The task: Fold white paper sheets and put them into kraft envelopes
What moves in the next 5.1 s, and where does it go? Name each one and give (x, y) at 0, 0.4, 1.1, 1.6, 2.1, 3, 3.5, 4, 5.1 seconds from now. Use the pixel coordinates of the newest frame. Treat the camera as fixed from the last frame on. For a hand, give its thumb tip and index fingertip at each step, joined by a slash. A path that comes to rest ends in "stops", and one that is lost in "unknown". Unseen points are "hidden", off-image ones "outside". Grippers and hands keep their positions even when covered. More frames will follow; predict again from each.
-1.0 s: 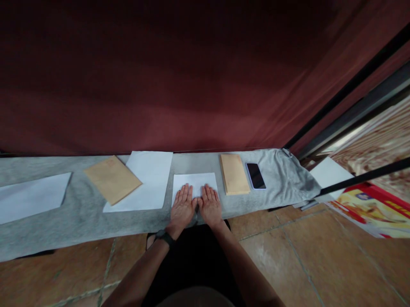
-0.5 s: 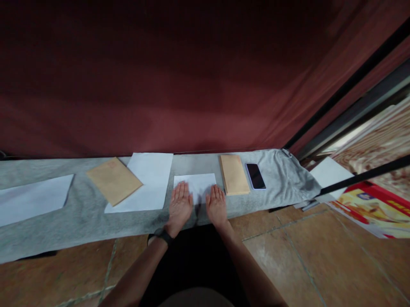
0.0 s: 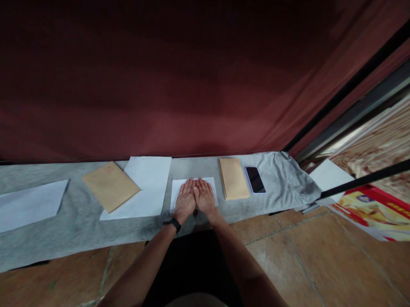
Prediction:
left hand: (193, 194)/(195, 183) (189, 193)/(184, 182) (186, 195)/(179, 185) (196, 197)/(190, 186) (189, 197)/(181, 187) (191, 192)/(188, 181) (188, 192)/(184, 181) (180, 201)/(172, 193) (183, 200)/(178, 184)
right hand: (196, 190)/(196, 182) (200, 190)/(207, 179) (193, 200)/(196, 188) (203, 201)/(209, 188) (202, 200)/(209, 189) (202, 196)/(208, 186) (198, 193)/(205, 182) (202, 194)/(207, 183) unknown

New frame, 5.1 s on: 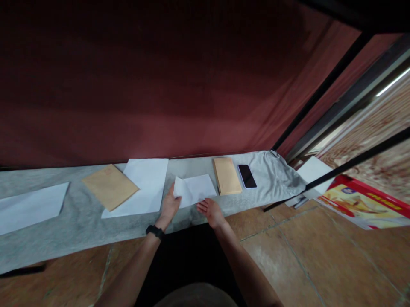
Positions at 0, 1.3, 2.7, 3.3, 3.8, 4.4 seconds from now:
left hand: (180, 197)/(176, 182) (186, 191)/(178, 182) (196, 220)/(199, 204) stops

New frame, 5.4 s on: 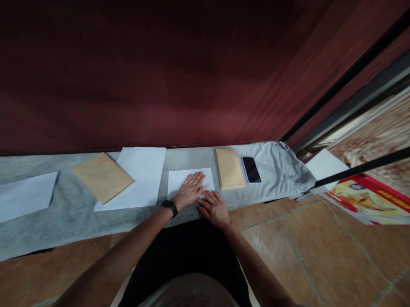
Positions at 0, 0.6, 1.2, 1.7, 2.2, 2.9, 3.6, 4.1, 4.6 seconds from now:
left hand: (203, 188)/(205, 178) (202, 186)/(203, 175) (184, 197)/(178, 185) (190, 206)/(191, 191) (184, 209)/(178, 195) (188, 193)/(190, 180) (181, 193)/(174, 180) (192, 188)/(193, 177) (188, 184)/(183, 173)
right hand: (200, 209)/(196, 199) (200, 207)/(198, 195) (201, 203)/(206, 190) (192, 202)/(192, 190) (198, 204)/(204, 190) (191, 191)/(192, 180) (201, 189)/(207, 178) (194, 183)/(193, 175) (197, 180)/(203, 170)

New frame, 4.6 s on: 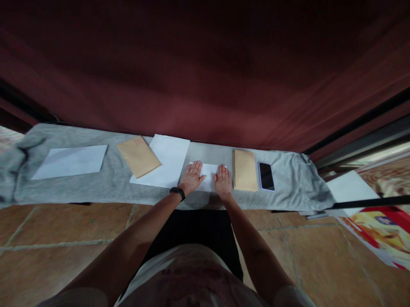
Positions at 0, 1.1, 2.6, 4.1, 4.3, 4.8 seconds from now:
left hand: (204, 176)/(201, 165) (204, 198)/(205, 185) (202, 206)/(205, 191) (201, 207)/(204, 191) (201, 206)/(204, 191) (206, 200)/(205, 186)
right hand: (213, 175)/(220, 167) (210, 193)/(214, 182) (213, 197)/(218, 186) (214, 195)/(220, 185) (208, 195)/(210, 184) (211, 196)/(214, 185)

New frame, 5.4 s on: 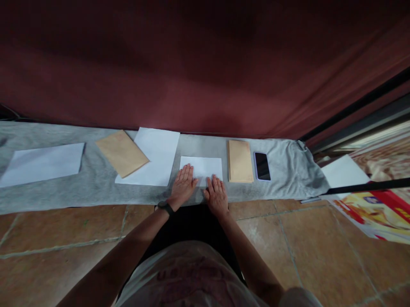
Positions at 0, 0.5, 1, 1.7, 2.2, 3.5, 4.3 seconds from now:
left hand: (196, 180)/(193, 167) (196, 177)/(193, 164) (199, 174)/(201, 163) (198, 172)/(196, 160) (198, 169)/(195, 159) (199, 181)/(196, 169) (194, 188)/(190, 175)
right hand: (205, 191)/(208, 179) (206, 186)/(209, 176) (202, 175)/(205, 165) (205, 169)/(208, 162) (204, 167)/(209, 159) (208, 169)/(215, 161) (206, 188)/(215, 177)

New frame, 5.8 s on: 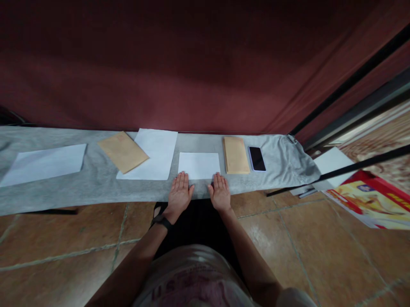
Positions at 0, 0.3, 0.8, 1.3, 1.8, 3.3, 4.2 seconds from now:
left hand: (192, 187)/(187, 175) (191, 185)/(185, 173) (198, 184)/(198, 172) (194, 182)/(187, 170) (191, 182)/(183, 170) (196, 181)/(189, 168) (198, 178)/(198, 168)
right hand: (209, 186)/(215, 175) (212, 184)/(218, 175) (200, 182)/(205, 172) (207, 183)/(215, 172) (210, 183)/(218, 173) (209, 181)/(216, 171) (199, 174)/(201, 167)

